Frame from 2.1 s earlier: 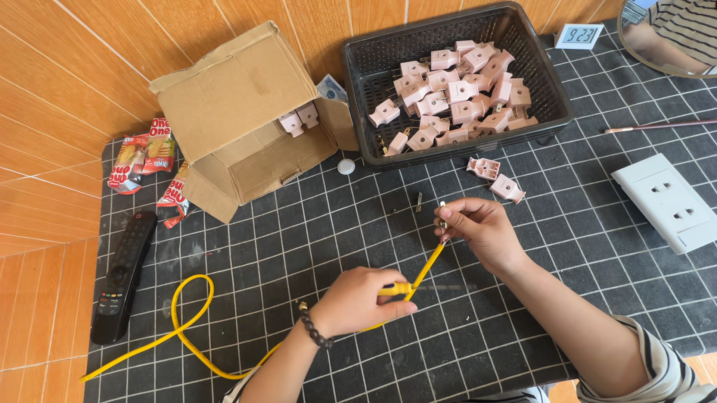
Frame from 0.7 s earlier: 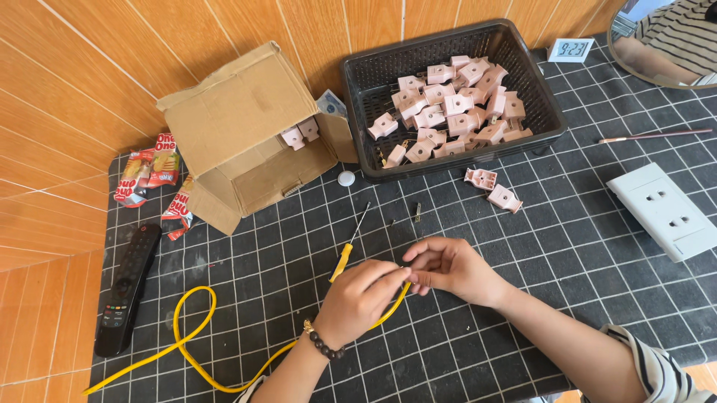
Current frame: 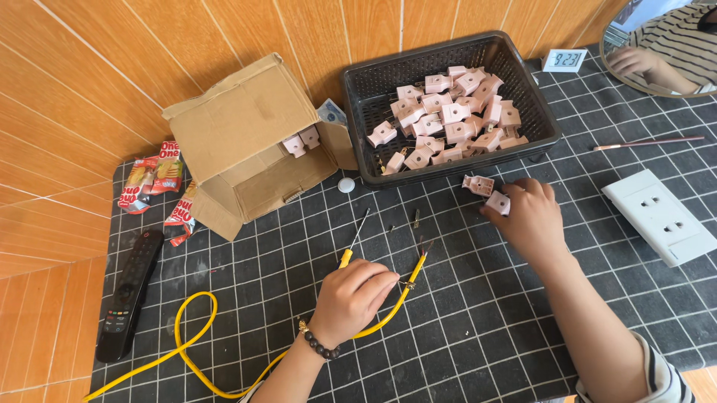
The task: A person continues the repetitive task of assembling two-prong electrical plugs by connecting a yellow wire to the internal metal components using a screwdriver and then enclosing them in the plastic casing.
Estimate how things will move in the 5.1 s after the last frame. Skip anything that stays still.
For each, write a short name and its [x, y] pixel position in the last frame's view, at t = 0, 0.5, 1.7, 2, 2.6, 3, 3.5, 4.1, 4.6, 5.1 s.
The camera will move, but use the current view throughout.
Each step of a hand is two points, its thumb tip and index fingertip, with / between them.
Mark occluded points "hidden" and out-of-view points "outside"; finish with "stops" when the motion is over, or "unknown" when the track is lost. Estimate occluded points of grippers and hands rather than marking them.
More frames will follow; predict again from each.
yellow-handled screwdriver: [348, 251] [348, 251] [348, 251] [348, 253] [378, 252] [383, 255] [377, 251] [378, 257] stops
pink plug casing base half: [499, 204] [437, 249] [416, 271] [436, 235] stops
metal plug prong: [407, 284] [405, 283] [414, 264] [436, 228] [437, 219] [435, 220] stops
left hand: [394, 280]/[393, 277] [389, 279]/[391, 278] [372, 263]/[377, 247] [350, 265]/[352, 239] [379, 271]/[379, 259] [381, 275]/[382, 259] [375, 270]/[384, 262] [379, 274]/[386, 259] [381, 272]/[386, 256] [371, 272]/[374, 247]
right hand: [483, 211]/[505, 188] [441, 232]/[419, 252] [411, 275]/[400, 271] [433, 236]/[424, 226] [437, 232]/[428, 224] [439, 235]/[430, 225] [440, 237]/[436, 221] stops

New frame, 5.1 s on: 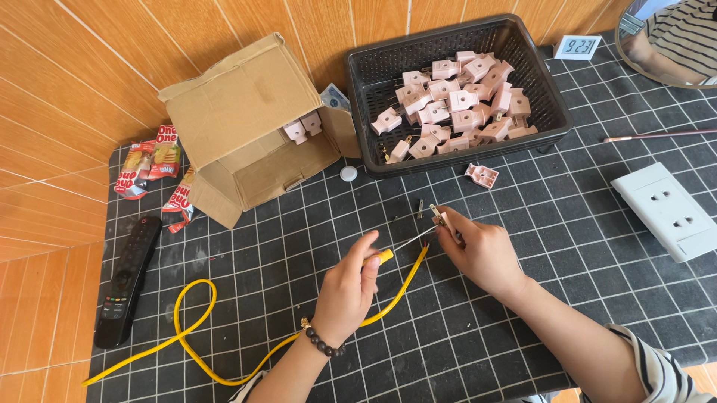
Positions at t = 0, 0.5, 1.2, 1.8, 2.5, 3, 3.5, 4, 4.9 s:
yellow-handled screwdriver: [387, 255] [387, 255] [354, 230] [350, 233] stops
pink plug casing base half: [445, 223] [444, 224] [426, 222] [422, 229] [425, 236] [424, 238] [429, 240] [449, 217] [450, 214]
metal plug prong: [435, 212] [433, 213] [418, 223] [412, 227] [414, 233] [414, 235] [416, 237] [438, 212] hidden
left hand: [373, 263]/[376, 238] [385, 268]/[387, 246] [349, 236]/[351, 220] [346, 238]/[350, 228] [347, 239]/[350, 230] [349, 241]/[352, 234] [351, 242]/[352, 233] [350, 242]/[352, 233] [407, 284]/[409, 279]
right hand: [445, 228]/[440, 214] [442, 229]/[439, 215] [424, 220]/[417, 220] [419, 235]/[420, 229] [422, 243]/[420, 236] [423, 245]/[419, 238] [428, 245]/[422, 235] [448, 224]/[447, 218] [445, 221]/[439, 215]

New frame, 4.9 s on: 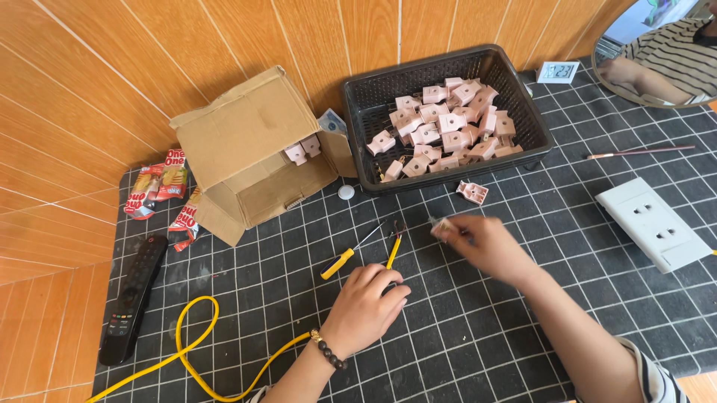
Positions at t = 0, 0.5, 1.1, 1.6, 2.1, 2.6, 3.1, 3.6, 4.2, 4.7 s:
yellow-handled screwdriver: [350, 253] [350, 253] [350, 253] [350, 253] [350, 253] [350, 253] [354, 247] [378, 262] stops
pink plug casing base half: [444, 229] [429, 256] [433, 236] [413, 267] [411, 277] [408, 274] [431, 238] [438, 231] [438, 237] [438, 237]
metal plug prong: hidden hidden [431, 224] [406, 257] [399, 269] [399, 265] [427, 228] [434, 221] [429, 225] [428, 225]
metal plug prong: [413, 222] [413, 222] [423, 301] [396, 275] [398, 277] [393, 271] [419, 232] [427, 223] stops
left hand: [403, 298]/[405, 293] [410, 298]/[416, 283] [418, 299]/[418, 296] [381, 278]/[391, 270] [383, 279]/[394, 278] [377, 271]/[385, 266] [346, 260]/[350, 240] [376, 272]/[374, 258] [382, 276]/[375, 260] [375, 277]/[384, 271]
right hand: [439, 236]/[434, 231] [432, 263]/[419, 264] [430, 237]/[426, 250] [408, 288]/[404, 278] [402, 295]/[402, 292] [405, 287]/[408, 291] [425, 242]/[423, 250] [432, 237]/[432, 241] [431, 245]/[436, 245] [433, 244]/[442, 247]

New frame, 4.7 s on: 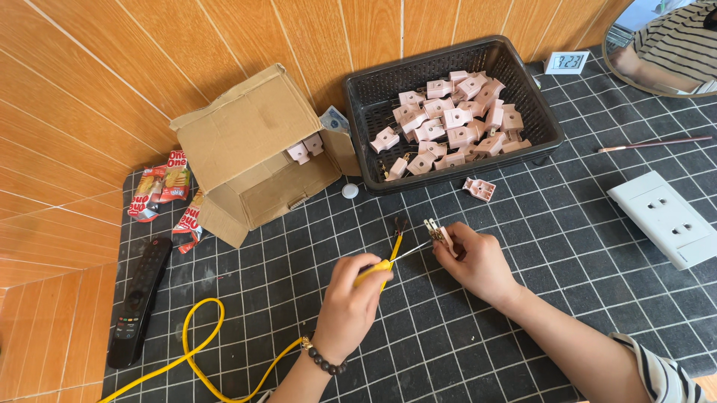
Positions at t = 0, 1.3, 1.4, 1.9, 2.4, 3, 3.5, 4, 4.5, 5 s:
yellow-handled screwdriver: [385, 265] [387, 268] [385, 270] [383, 263] [341, 245] stops
pink plug casing base half: [444, 237] [443, 237] [443, 238] [443, 237] [477, 194] [454, 215] [417, 276] [430, 269] stops
pink plug casing cover half: [479, 189] [479, 189] [479, 189] [479, 189] [483, 185] [463, 216] [398, 276] [404, 269] [408, 275] [398, 272]
metal plug prong: [434, 225] [433, 226] [432, 227] [434, 226] hidden hidden hidden [423, 247] stops
metal plug prong: [428, 226] [428, 227] [427, 228] [427, 228] hidden hidden hidden [417, 249] stops
left hand: [379, 280]/[388, 274] [385, 281]/[390, 261] [378, 278]/[372, 250] [381, 275]/[382, 260] [341, 251]/[343, 238] [341, 256]/[342, 240] [392, 283]/[394, 267] [404, 286]/[398, 281] [413, 295]/[408, 289] [407, 289]/[400, 277]
right hand: [438, 245]/[448, 247] [438, 246]/[447, 249] [438, 246]/[449, 253] [438, 244]/[447, 249] [476, 204]/[481, 200] [455, 230]/[455, 222] [414, 287]/[403, 281] [428, 267]/[411, 267] [430, 269]/[414, 269] [427, 273]/[408, 263]

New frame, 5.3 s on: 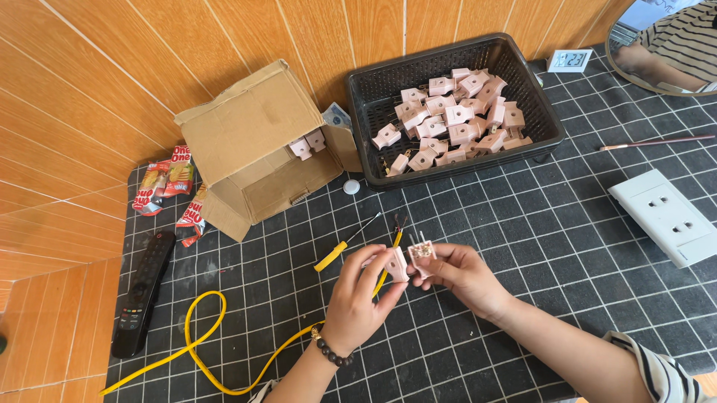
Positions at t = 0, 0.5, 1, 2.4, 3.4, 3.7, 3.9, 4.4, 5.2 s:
pink plug casing base half: [422, 255] [413, 265] [416, 266] [429, 236] [435, 233] [418, 256] [414, 259] [409, 265] [450, 213]
pink plug casing cover half: [397, 264] [404, 270] [408, 269] [429, 237] [435, 234] [413, 257] [407, 260] [403, 266] [448, 214]
metal plug prong: [423, 240] hidden hidden [433, 220] [420, 237] [416, 242] [409, 244] [427, 226] [457, 196]
metal plug prong: [413, 242] hidden hidden [422, 221] [409, 238] [405, 243] [399, 245] [417, 226] [446, 195]
small dark screw: hidden hidden hidden hidden hidden [409, 267] [408, 267] [424, 246] [448, 214]
left hand: [402, 281]/[392, 252] [408, 284]/[402, 256] [411, 286]/[408, 261] [383, 257]/[397, 237] [392, 268]/[400, 258] [407, 277]/[405, 269] [404, 275]/[403, 268] [403, 273]/[391, 240] [337, 258]/[340, 237]
right hand: [420, 261]/[407, 264] [416, 278]/[396, 260] [407, 290]/[395, 267] [421, 238]/[416, 235] [429, 240]/[424, 234] [410, 275]/[404, 254] [404, 280]/[399, 254] [404, 287]/[396, 267] [444, 224]/[439, 212]

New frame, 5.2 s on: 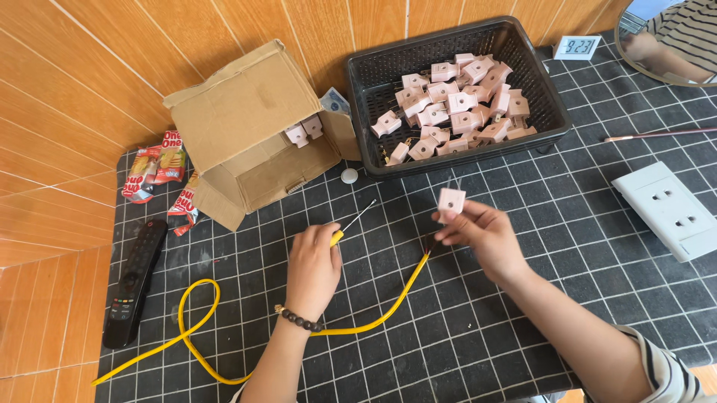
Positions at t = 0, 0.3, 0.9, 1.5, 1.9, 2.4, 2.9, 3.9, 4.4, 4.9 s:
yellow-handled screwdriver: [338, 235] [362, 238] [383, 259] [390, 264] [391, 263] [389, 259] stops
pink plug casing cover half: [450, 205] [456, 199] [450, 210] [444, 214] [443, 215] [439, 216] stops
metal plug prong: [459, 186] [466, 180] [458, 190] [452, 194] [450, 196] [439, 202] stops
metal plug prong: [448, 185] [455, 178] [447, 189] [441, 193] [439, 195] [433, 199] stops
small dark screw: [450, 205] [456, 201] [449, 213] [443, 218] [442, 221] hidden hidden hidden hidden hidden
left hand: [336, 249]/[338, 227] [344, 239]/[355, 225] [386, 272]/[380, 253] [395, 277]/[389, 260] [395, 275]/[388, 258] [383, 270]/[384, 248] [385, 267]/[384, 244] [374, 263]/[378, 238] [385, 265]/[386, 245] [377, 264]/[378, 238]
right hand: [446, 215]/[440, 202] [451, 209]/[443, 195] [443, 224]/[435, 209] [441, 230]/[434, 211] stops

